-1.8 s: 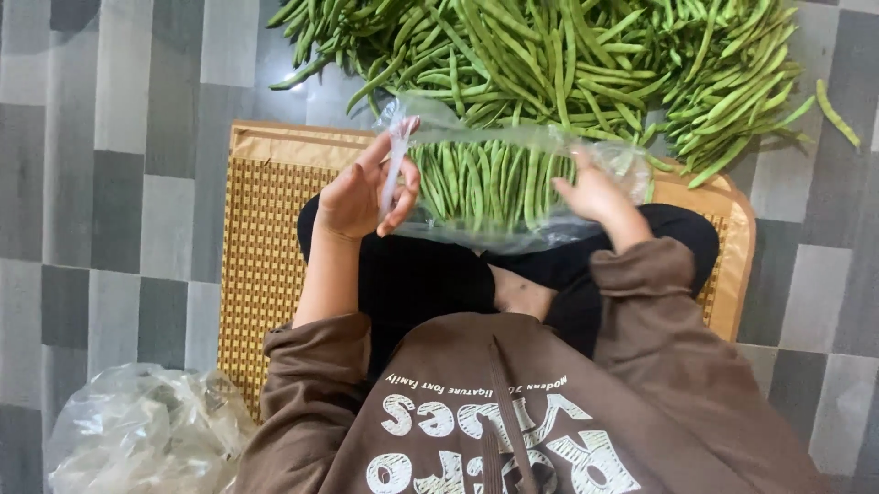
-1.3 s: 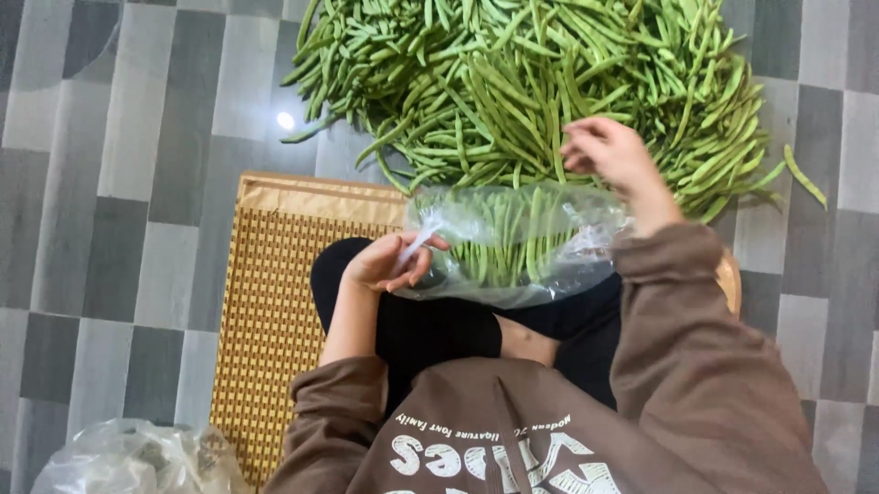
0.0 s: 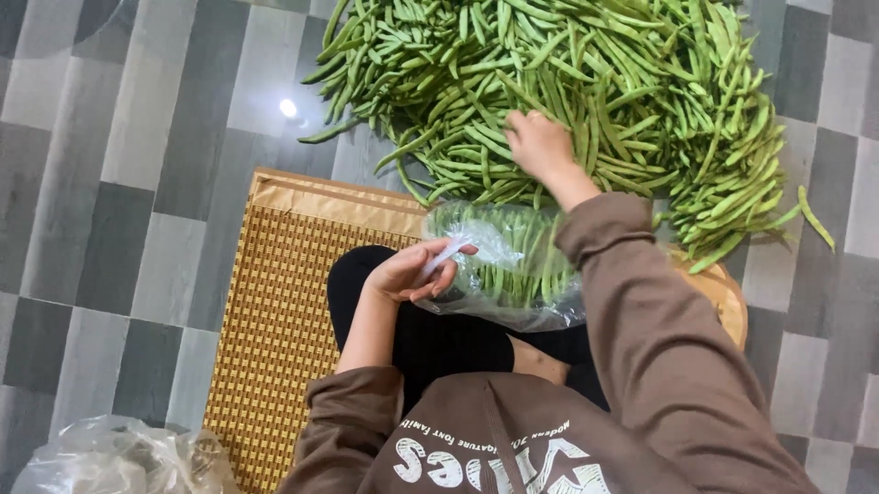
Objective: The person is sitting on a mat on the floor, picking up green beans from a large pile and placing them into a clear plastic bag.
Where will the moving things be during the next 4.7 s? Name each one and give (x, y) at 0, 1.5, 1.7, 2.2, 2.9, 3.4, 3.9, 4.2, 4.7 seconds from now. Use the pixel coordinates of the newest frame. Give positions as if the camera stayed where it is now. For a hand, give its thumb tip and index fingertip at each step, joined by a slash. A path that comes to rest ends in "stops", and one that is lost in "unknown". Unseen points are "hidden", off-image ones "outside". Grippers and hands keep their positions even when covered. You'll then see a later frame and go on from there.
handful of green beans: hidden hidden (520, 125) (562, 97) (582, 70) (556, 147) (558, 139) (607, 104) (551, 132)
right hand: (507, 134)/(510, 124) (489, 163)/(500, 139) (488, 157)/(502, 146) (541, 111)/(559, 103) (565, 75)/(575, 73) (544, 166)/(559, 158) (539, 156)/(560, 157) (579, 114)/(596, 110) (543, 149)/(557, 131)

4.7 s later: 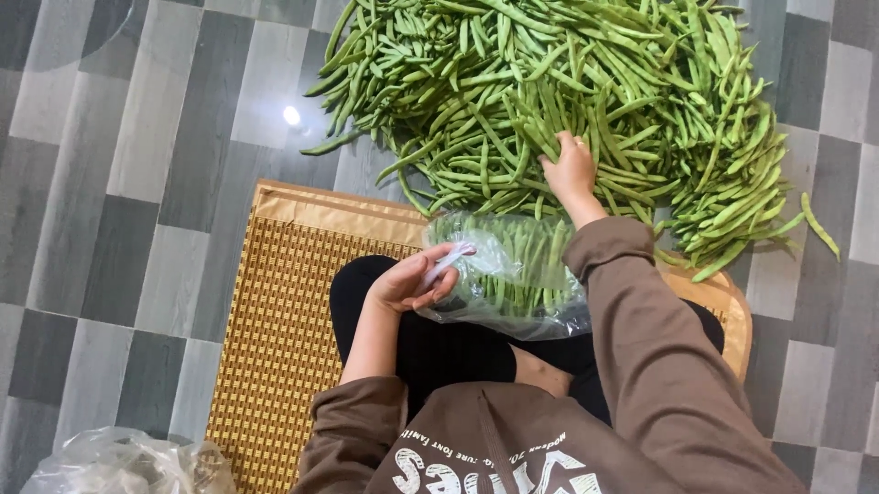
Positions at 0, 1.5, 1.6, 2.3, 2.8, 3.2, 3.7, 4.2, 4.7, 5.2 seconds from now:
clear plastic bag of green beans: (511, 273) (512, 277) (514, 277) (556, 261) (561, 260) (558, 257) (555, 259) (554, 255) (544, 267) (521, 276)
handful of green beans: (549, 141) (553, 110) (576, 126) (553, 271) (547, 249) (541, 250) (545, 250) (549, 243) hidden hidden
left hand: (420, 254)/(463, 246) (417, 255)/(458, 245) (419, 253)/(458, 243) (459, 243)/(500, 196) (464, 230)/(503, 193) (465, 227)/(505, 189) (462, 227)/(508, 189) (448, 226)/(496, 185) (427, 230)/(460, 213) (433, 253)/(471, 241)
right hand: (542, 159)/(556, 141) (539, 128)/(552, 124) (561, 129)/(563, 124) (525, 264)/(540, 273) (532, 243)/(562, 244) (523, 274)/(556, 252) (530, 279)/(548, 282) (526, 272)/(547, 268) (586, 299)/(633, 240) (580, 162)/(586, 164)

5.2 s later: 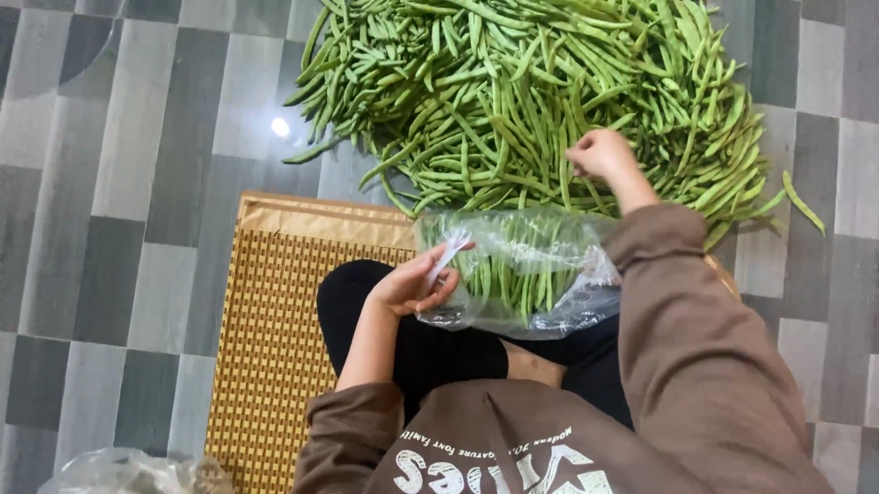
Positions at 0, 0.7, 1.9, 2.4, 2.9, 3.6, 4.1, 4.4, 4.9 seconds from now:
clear plastic bag of green beans: (516, 270) (514, 267) (508, 264) (505, 264) (503, 264) (500, 266) (492, 268) (497, 268) (512, 265)
handful of green beans: hidden (590, 111) (554, 115) (553, 118) (531, 108) (561, 94) (516, 132) (539, 108) (609, 93)
right hand: (568, 155)/(574, 157) (572, 129)/(577, 121) (540, 134)/(555, 138) (542, 144)/(556, 127) (518, 116)/(528, 106) (552, 100)/(551, 97) (502, 149)/(520, 137) (529, 120)/(535, 123) (579, 93)/(590, 102)

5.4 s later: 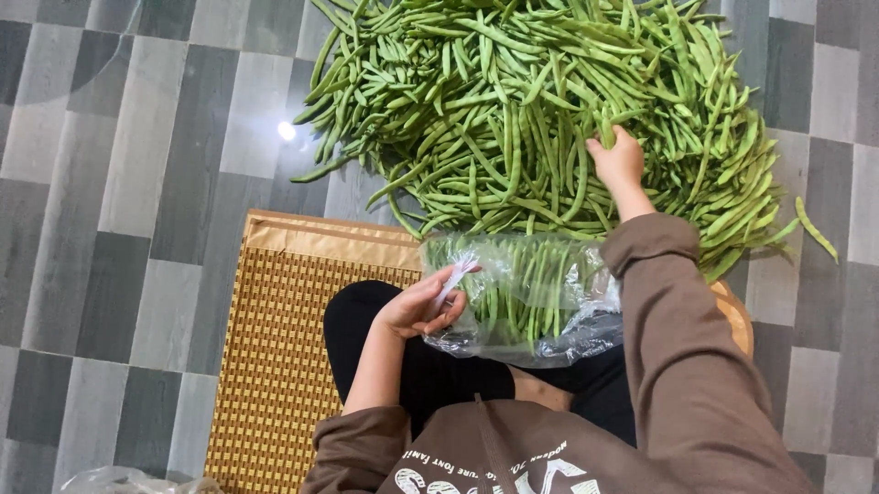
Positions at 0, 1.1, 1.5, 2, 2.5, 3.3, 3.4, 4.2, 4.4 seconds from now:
clear plastic bag of green beans: (522, 295) (517, 293) (528, 296) (523, 289) (514, 289) (519, 298) (514, 298) (495, 292) (511, 295)
handful of green beans: (607, 133) (586, 147) (625, 175) (615, 125) (590, 116) (613, 153) (584, 150) (544, 154) (585, 146)
right hand: (584, 143)/(607, 131) (567, 161)/(587, 157) (607, 172)/(628, 157) (585, 127)/(603, 127) (572, 128)/(587, 116) (600, 132)/(604, 135) (571, 132)/(580, 135) (532, 145)/(547, 143) (583, 134)/(584, 131)

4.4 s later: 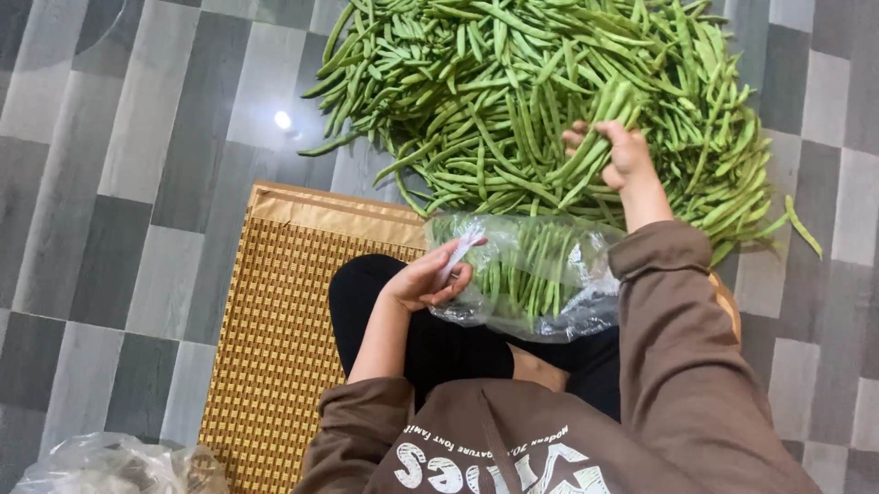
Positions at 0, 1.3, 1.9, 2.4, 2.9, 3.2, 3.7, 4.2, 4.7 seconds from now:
clear plastic bag of green beans: (525, 276) (575, 247) (570, 251) (566, 252) (568, 256) (571, 261) (556, 268) (504, 278) (510, 288)
handful of green beans: (599, 134) (492, 224) (494, 233) (499, 234) (502, 236) hidden hidden hidden hidden
left hand: (444, 249)/(478, 238) (472, 230)/(515, 195) (467, 233)/(512, 198) (468, 237)/(514, 201) (464, 234)/(510, 200) (459, 237)/(508, 203) (433, 234)/(483, 203) (418, 241)/(456, 222) (428, 254)/(466, 234)
right hand: (598, 122)/(598, 120) (511, 212)/(492, 223) (476, 260)/(493, 247) (467, 259)/(472, 264) (475, 262)/(498, 244) (467, 257)/(492, 231) (479, 265)/(495, 240) (549, 137)/(572, 122) (527, 146)/(558, 125)

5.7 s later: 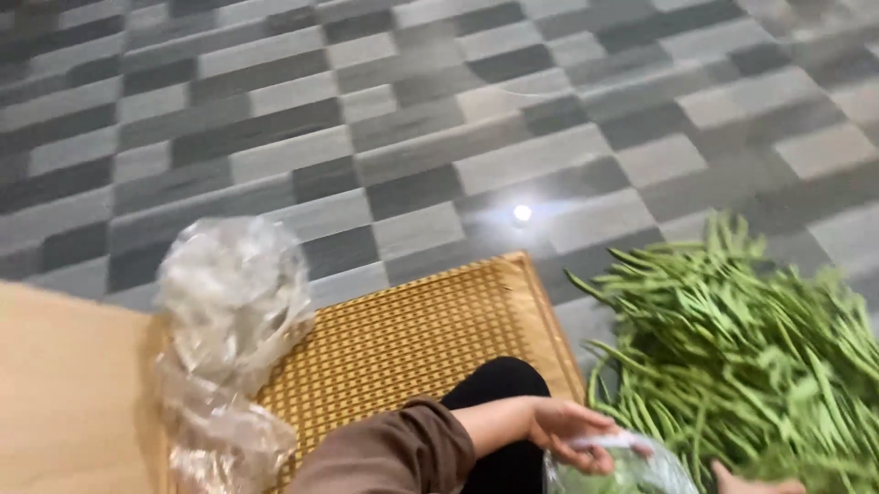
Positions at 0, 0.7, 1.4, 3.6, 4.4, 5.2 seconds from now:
clear plastic bag of green beans: (621, 469) outside outside (634, 481) outside outside
loose clump of green beans: (783, 469) (859, 493) (810, 463) hidden hidden hidden
left hand: (608, 424)/(640, 452) (606, 413)/(645, 439) (607, 397)/(643, 420) (602, 394)/(626, 404) (601, 401)/(632, 407) (630, 436)/(681, 438)
right hand: (692, 410)/(771, 419) (805, 493)/outside outside outside outside outside

